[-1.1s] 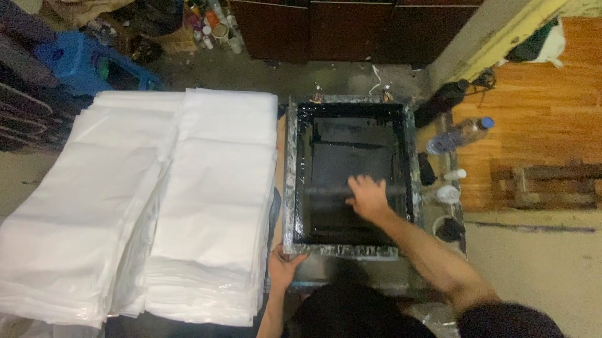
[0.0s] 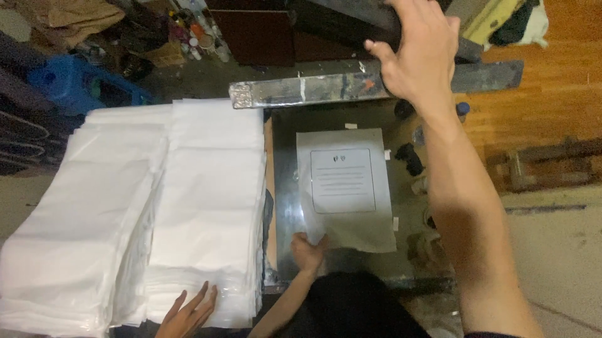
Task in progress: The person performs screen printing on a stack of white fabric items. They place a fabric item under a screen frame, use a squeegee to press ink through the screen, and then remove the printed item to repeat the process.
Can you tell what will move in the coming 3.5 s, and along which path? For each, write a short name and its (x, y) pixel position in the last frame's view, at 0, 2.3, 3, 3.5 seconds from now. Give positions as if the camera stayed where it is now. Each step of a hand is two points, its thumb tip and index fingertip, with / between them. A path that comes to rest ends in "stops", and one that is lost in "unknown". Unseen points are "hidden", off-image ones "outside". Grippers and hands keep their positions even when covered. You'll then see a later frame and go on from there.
small stack of white fabric sheets: hidden (193, 209) (190, 213) (187, 225)
left hand: (326, 237)/(307, 237) (179, 263)/(181, 238) (184, 247)/(181, 235) (181, 248)/(174, 237)

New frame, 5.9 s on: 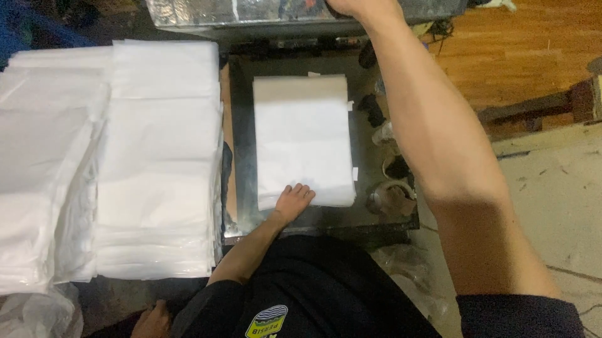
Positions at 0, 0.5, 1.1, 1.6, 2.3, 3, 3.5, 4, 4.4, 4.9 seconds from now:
screen printing frame: (324, 31) (336, 53) (332, 130) (332, 139) (326, 116) (332, 105) (355, 59) (336, 94) (326, 112) (327, 126)
black squeegee: outside outside (344, 123) (335, 97) (341, 159) (361, 144) (390, 1) (363, 87) (350, 129) (336, 146)
small stack of white fabric sheets: (304, 143) (312, 148) (319, 193) stops
printed white fabric sheet: hidden hidden hidden hidden hidden hidden (328, 137) (194, 186) (82, 253) (82, 253)
left hand: (308, 201)/(309, 195) (281, 181)/(274, 180) (292, 211)/(276, 199) (289, 228)/(275, 211) (292, 203)/(270, 201) (286, 178)/(272, 169) (301, 190)/(296, 189) (146, 209)/(149, 193) (285, 186)/(267, 166) (286, 208)/(270, 207)

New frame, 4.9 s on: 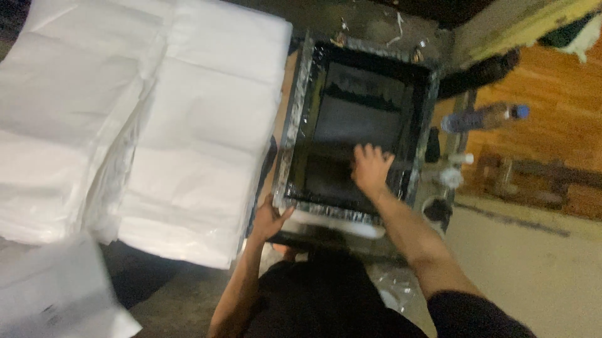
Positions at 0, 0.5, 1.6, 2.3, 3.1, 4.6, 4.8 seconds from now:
screen printing frame: (359, 134) (359, 133) (425, 97) (340, 145) (346, 126) (402, 106) (398, 102)
black squeegee: (362, 158) (372, 172) hidden (356, 113) (345, 186) (465, 63) (471, 69)
printed white fabric sheet: hidden hidden (247, 144) (35, 248) hidden hidden hidden
printed white fabric sheet: hidden hidden hidden hidden hidden (315, 173) (214, 158)
left hand: (293, 207)/(275, 199) (271, 190)/(278, 202) (192, 150)/(173, 142) (283, 222)/(272, 201) (284, 200)/(264, 187) (255, 197)/(253, 186) (147, 172)/(158, 162)
right hand: (357, 168)/(358, 151) (362, 177)/(368, 160) (453, 53)/(496, 53) (353, 119)/(357, 105) (340, 199)/(341, 177) (429, 64)/(474, 50) (427, 57)/(470, 46)

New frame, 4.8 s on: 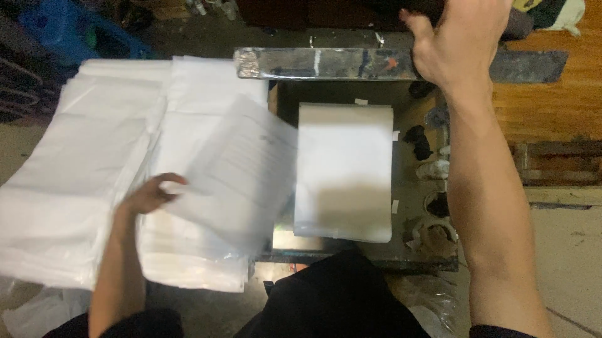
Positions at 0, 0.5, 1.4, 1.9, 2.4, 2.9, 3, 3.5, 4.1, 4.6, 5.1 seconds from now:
screen printing frame: (390, 64) (357, 112) (350, 111) (380, 76) (381, 64) (351, 124) (349, 127) (346, 133) (344, 130) (370, 88) (371, 73)
black squeegee: (451, 11) (375, 138) (376, 162) (410, 25) (444, 24) (376, 150) (373, 153) (354, 182) (363, 168) (398, 46) (421, 35)
printed white fabric sheet: (235, 174) (199, 150) (199, 150) hidden hidden hidden hidden hidden hidden hidden hidden
printed white fabric sheet: hidden hidden hidden (343, 162) (232, 191) (226, 177) (226, 177) (226, 177) hidden hidden hidden
printed white fabric sheet: hidden hidden hidden hidden hidden hidden hidden hidden hidden (339, 168) (239, 175)
left hand: (177, 196)/(185, 186) (311, 187)/(292, 183) (300, 184)/(282, 173) (312, 193)/(309, 191) (154, 196)/(156, 175) (303, 194)/(278, 184) (304, 200)/(285, 193) (301, 209)/(281, 202) (294, 204)/(274, 187) (307, 202)/(304, 200) (183, 201)/(187, 191)
right hand: (407, 15)/outside (365, 154)/(369, 127) (377, 169)/(379, 151) (399, 44)/(420, 8) (402, 18)/outside (367, 162)/(370, 140) (361, 169)/(367, 144) (351, 190)/(349, 172) (353, 178)/(358, 162) (392, 64)/(407, 34) (381, 30)/(415, 9)

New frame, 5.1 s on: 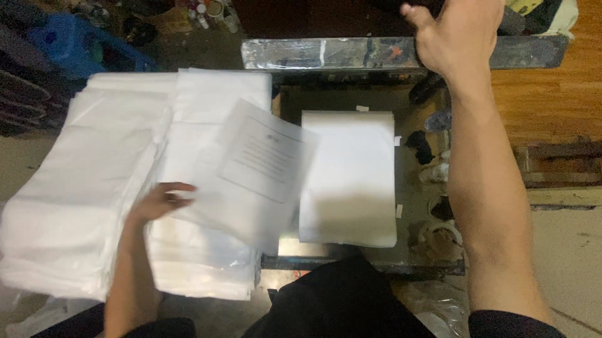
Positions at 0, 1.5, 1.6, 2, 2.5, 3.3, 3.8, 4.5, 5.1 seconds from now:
screen printing frame: (395, 54) (352, 105) (352, 100) (373, 56) (355, 109) (342, 148) (346, 125) (349, 134) (355, 85)
black squeegee: (451, 9) (373, 148) (379, 139) (406, 8) (375, 51) (353, 82) (358, 169) (358, 100) (376, 93)
printed white fabric sheet: (249, 174) (208, 148) (208, 148) (208, 148) hidden hidden hidden hidden hidden
printed white fabric sheet: hidden hidden hidden (342, 146) (239, 186) (99, 272) hidden hidden hidden
left hand: (190, 202)/(195, 192) (301, 172)/(280, 164) (299, 161)/(280, 152) (313, 187)/(310, 187) (177, 193)/(175, 186) (303, 222)/(285, 206) (306, 198)/(284, 190) (309, 206)/(290, 205) (302, 144)/(291, 136)
right hand: (407, 7)/outside (373, 154)/(374, 137) (378, 144)/(381, 127) (394, 31)/outside unknown

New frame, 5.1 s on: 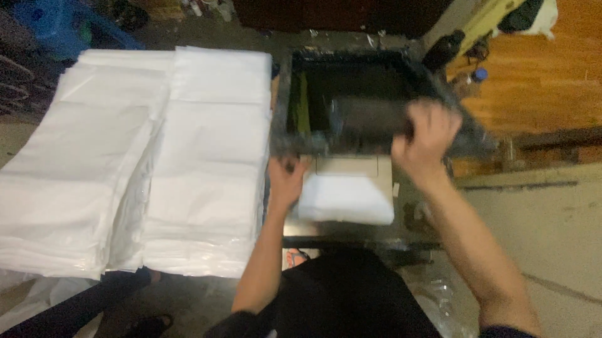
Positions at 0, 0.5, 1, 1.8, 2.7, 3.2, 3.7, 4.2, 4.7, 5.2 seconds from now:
screen printing frame: (369, 105) (386, 71) (362, 106) (344, 133) (367, 89) (368, 81) (347, 130) (338, 140) (335, 146) (359, 100)
black squeegee: (395, 117) (425, 16) (381, 105) (352, 164) (393, 55) (399, 30) (367, 141) (347, 175) (346, 171) (395, 77)
printed white fabric sheet: (346, 188) (343, 174) (210, 184) (200, 210) hidden hidden hidden hidden hidden hidden
printed white fabric sheet: hidden hidden hidden hidden (336, 164) (307, 180) (98, 260) (98, 260) hidden hidden
left hand: (308, 164)/(295, 155) (316, 213)/(312, 210) (136, 208)/(130, 192) (302, 212)/(280, 204) (305, 188)/(297, 175) (235, 202)/(240, 198) (283, 196)/(271, 188) (272, 210)/(279, 217) (274, 217)/(277, 217) (301, 194)/(295, 181)
right hand: (397, 131)/(403, 115) (401, 31)/(432, 1) unknown

